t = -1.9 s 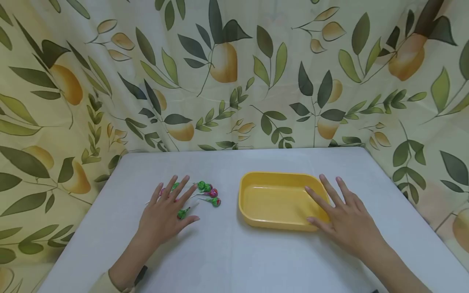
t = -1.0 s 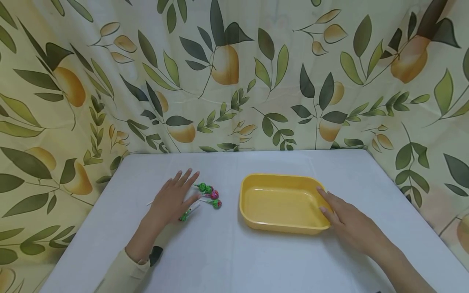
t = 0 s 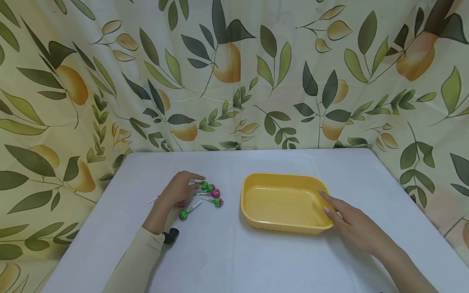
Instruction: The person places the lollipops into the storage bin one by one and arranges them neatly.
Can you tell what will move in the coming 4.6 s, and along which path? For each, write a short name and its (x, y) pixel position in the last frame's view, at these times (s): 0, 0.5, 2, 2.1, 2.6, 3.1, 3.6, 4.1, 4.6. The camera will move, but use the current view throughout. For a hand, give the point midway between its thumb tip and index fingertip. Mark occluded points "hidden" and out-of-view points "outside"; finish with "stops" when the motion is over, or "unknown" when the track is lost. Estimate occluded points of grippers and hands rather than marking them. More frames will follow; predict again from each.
green lollipop: (204, 186) (204, 186) (223, 171) (226, 171) (246, 174) (266, 177) (280, 185) (296, 191) (305, 194)
left hand: (212, 183) (212, 187) (232, 172) (236, 171) (255, 175) (274, 179) (289, 187) (304, 193) (314, 195)

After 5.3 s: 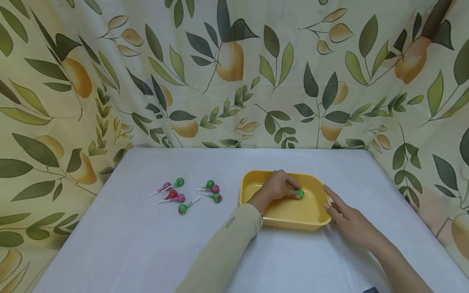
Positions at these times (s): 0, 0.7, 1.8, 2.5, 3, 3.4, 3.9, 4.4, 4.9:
left hand: (309, 193) (310, 192) (308, 191) (309, 188) (300, 190) (294, 188) (287, 185) (276, 178) (247, 173)

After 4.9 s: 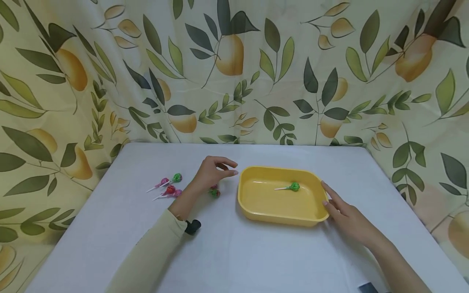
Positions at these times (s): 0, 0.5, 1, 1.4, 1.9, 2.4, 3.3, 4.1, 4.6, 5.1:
green lollipop: (177, 177) (177, 177) (177, 177) (177, 177) (178, 177) (179, 176) (187, 167) (205, 157) (218, 156) (238, 158)
left hand: (246, 169) (212, 170) (191, 171) (184, 174) (186, 177) (189, 177) (197, 169) (215, 159) (228, 157) (249, 160)

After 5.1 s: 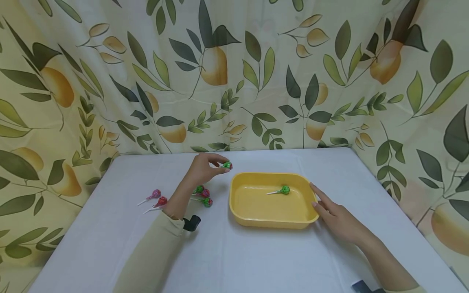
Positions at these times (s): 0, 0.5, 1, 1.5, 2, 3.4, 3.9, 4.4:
green lollipop: (227, 165) (251, 172) (268, 180) (284, 188) (292, 190) (287, 196) stops
left hand: (238, 166) (261, 174) (277, 180) (294, 189) (302, 191) (297, 196) stops

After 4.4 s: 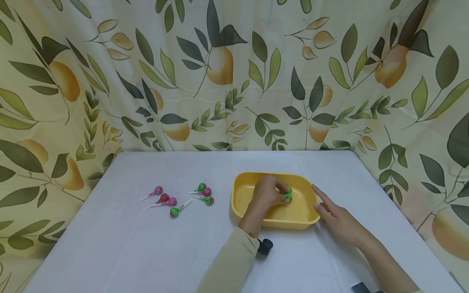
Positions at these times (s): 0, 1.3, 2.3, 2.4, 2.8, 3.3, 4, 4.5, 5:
pink lollipop: (158, 190) (158, 190) (158, 190) (158, 190) (158, 190) (158, 190) (162, 190) (164, 185) (176, 176)
left hand: (296, 196) (260, 185) (189, 182) (184, 184) (173, 185) (169, 188) (170, 192) (174, 186) (186, 177)

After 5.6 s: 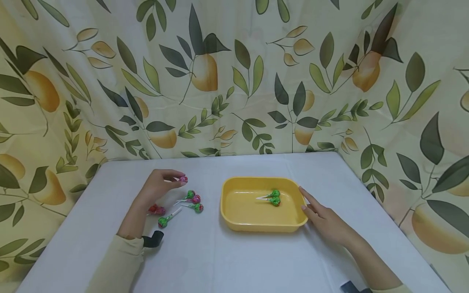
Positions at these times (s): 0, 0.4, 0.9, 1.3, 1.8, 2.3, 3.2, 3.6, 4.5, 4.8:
pink lollipop: (183, 179) (191, 175) (205, 173) (217, 176) (236, 178) (253, 184) (272, 197) (278, 202) (276, 206) (276, 208)
left hand: (193, 180) (202, 176) (215, 175) (226, 176) (247, 179) (263, 184) (283, 198) (289, 204) (287, 207) (287, 208)

